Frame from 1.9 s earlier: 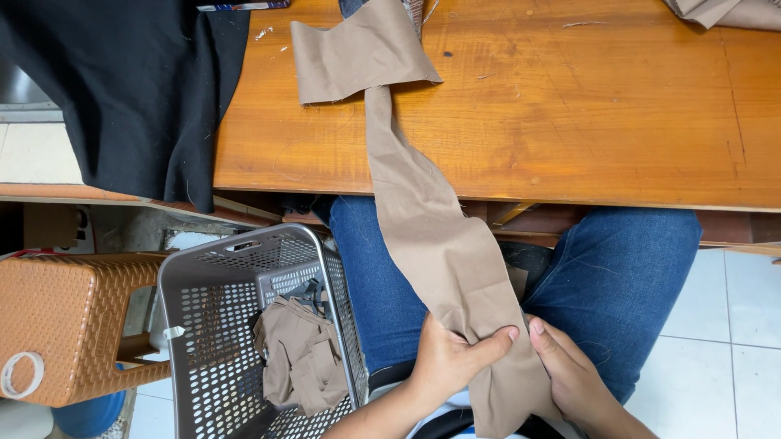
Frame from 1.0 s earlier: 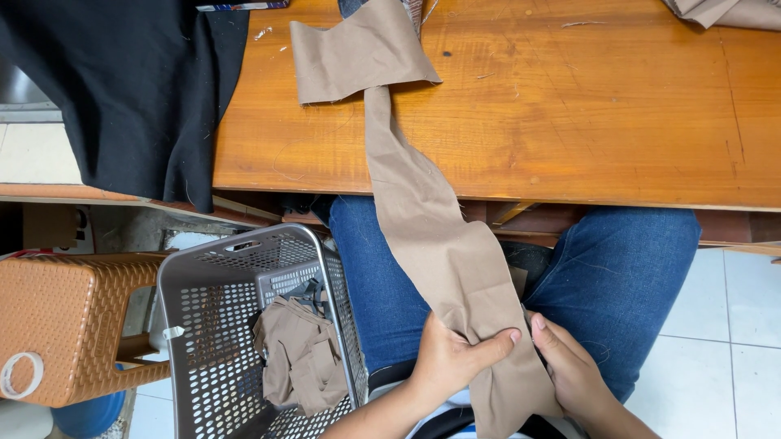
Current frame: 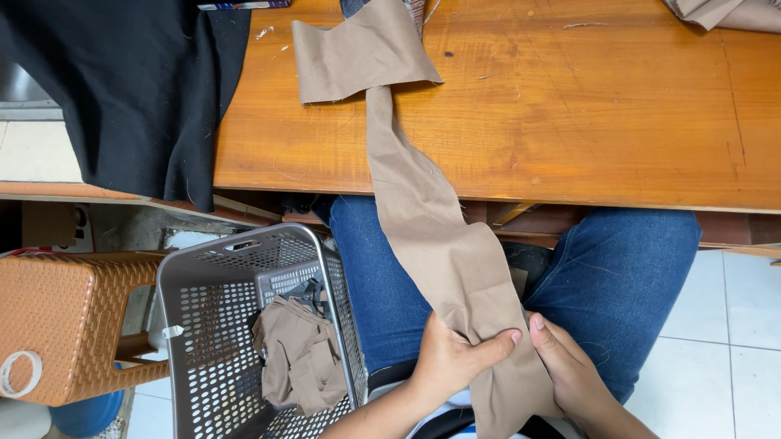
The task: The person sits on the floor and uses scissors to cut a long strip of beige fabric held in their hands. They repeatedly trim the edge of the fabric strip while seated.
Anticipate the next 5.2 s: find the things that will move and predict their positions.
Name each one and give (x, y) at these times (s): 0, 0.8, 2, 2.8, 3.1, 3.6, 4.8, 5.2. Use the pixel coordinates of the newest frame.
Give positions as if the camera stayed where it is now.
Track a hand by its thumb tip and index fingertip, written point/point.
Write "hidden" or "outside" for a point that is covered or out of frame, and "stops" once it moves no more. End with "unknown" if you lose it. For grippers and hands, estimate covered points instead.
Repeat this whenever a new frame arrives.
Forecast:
left hand: (516, 333)/(511, 318) (505, 319)/(510, 309) (513, 328)/(512, 312) (513, 327)/(510, 312) (515, 328)/(514, 310) (520, 334)/(516, 311) stops
right hand: (532, 315)/(496, 328) (532, 316)/(495, 317) (533, 307)/(488, 313) (533, 307)/(491, 314) (539, 304)/(500, 306) (540, 303)/(500, 307) (539, 298)/(499, 305) (541, 302)/(510, 316)

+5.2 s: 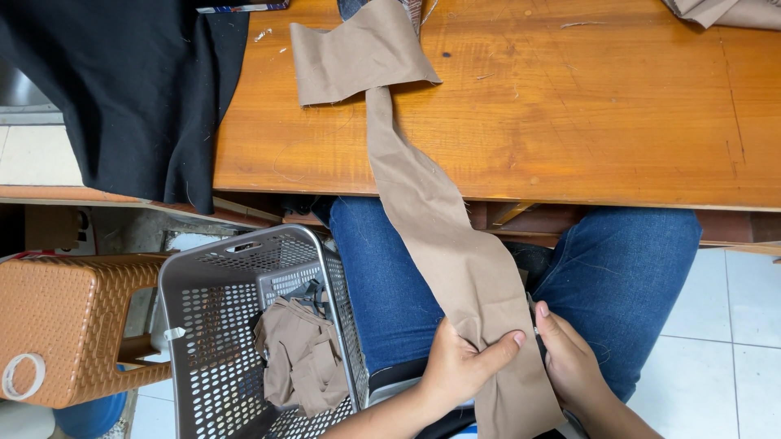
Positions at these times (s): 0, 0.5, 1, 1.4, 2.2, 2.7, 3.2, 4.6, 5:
long beige fabric strip: (445, 244) (448, 246) (448, 245) (447, 245) (449, 245) (454, 246) (455, 246) (452, 259) (453, 261)
left hand: (519, 335)/(517, 314) (523, 339)/(519, 313) (523, 338)/(519, 315) (521, 339)/(518, 318) (522, 340)/(518, 315) (522, 340)/(520, 320) (523, 341)/(522, 316) (507, 320)/(501, 301) (508, 321)/(511, 298)
right hand: (541, 303)/(510, 317) (542, 298)/(501, 308) (539, 301)/(499, 312) (538, 300)/(495, 308) (541, 299)/(502, 306) (538, 297)/(496, 304) (539, 296)/(493, 304) (545, 323)/(518, 310) (534, 316)/(493, 308)

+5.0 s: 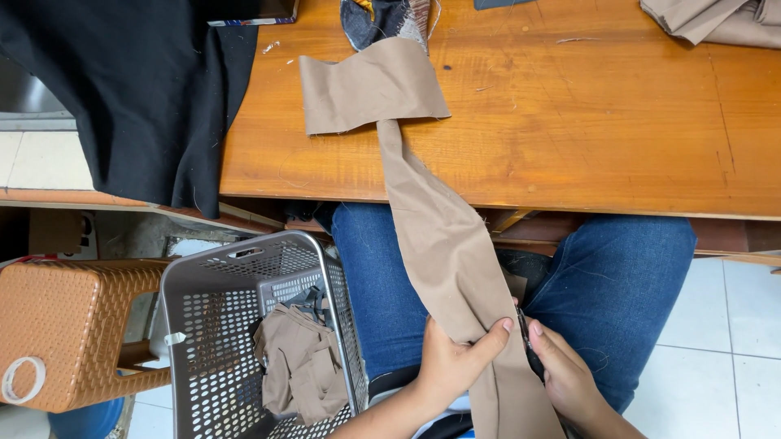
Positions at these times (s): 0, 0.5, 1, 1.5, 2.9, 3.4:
small dark scissors: (527, 337) (525, 329) (524, 326) (523, 325) (522, 320) (528, 318)
left hand: (507, 322)/(510, 300) (508, 325)/(503, 311) (509, 327)/(508, 308) (509, 327)/(510, 306) (511, 327)/(511, 306) (520, 337)/(513, 316)

